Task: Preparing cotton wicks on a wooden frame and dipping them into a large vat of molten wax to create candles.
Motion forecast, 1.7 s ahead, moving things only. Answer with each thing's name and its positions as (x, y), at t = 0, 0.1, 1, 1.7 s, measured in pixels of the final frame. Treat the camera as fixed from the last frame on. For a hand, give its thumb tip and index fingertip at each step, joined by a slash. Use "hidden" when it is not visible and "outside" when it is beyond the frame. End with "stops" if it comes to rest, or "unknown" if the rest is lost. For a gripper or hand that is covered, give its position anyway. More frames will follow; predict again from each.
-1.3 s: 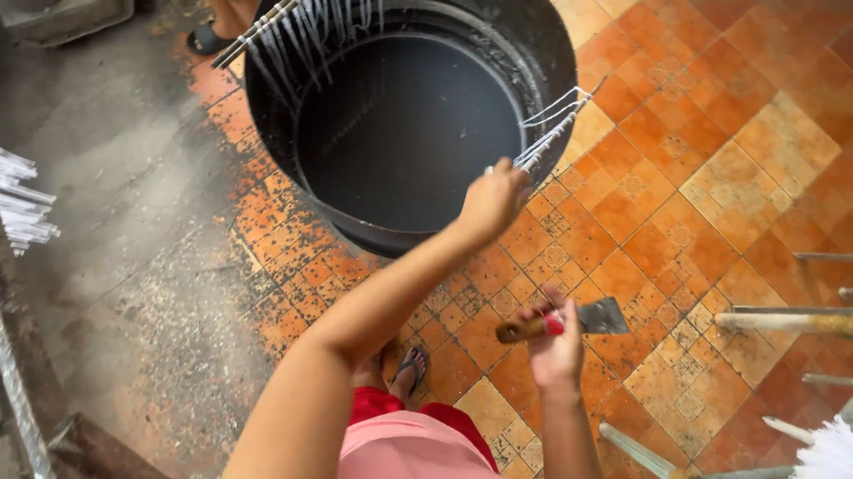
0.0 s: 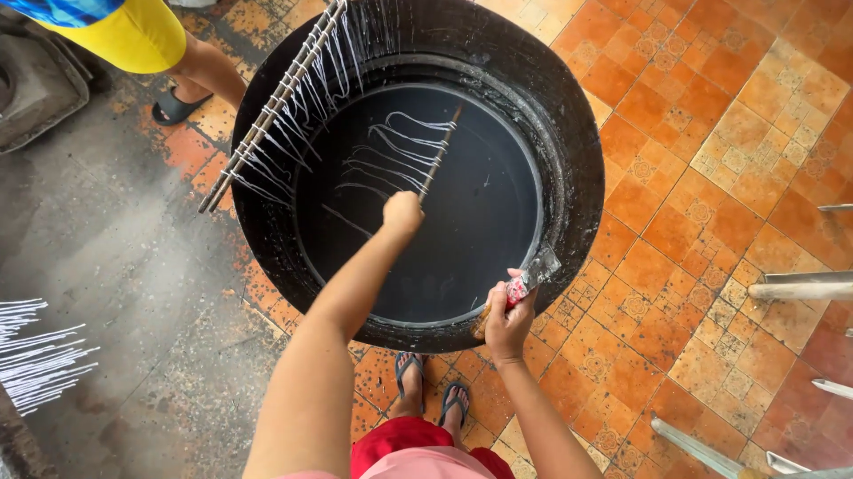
wooden stick with cotton wicks: (424, 192) (429, 201) (402, 162) (419, 170)
left hand: (412, 209)/(411, 208) (420, 215)/(417, 213) (400, 174)/(395, 174) (416, 185)/(410, 184)

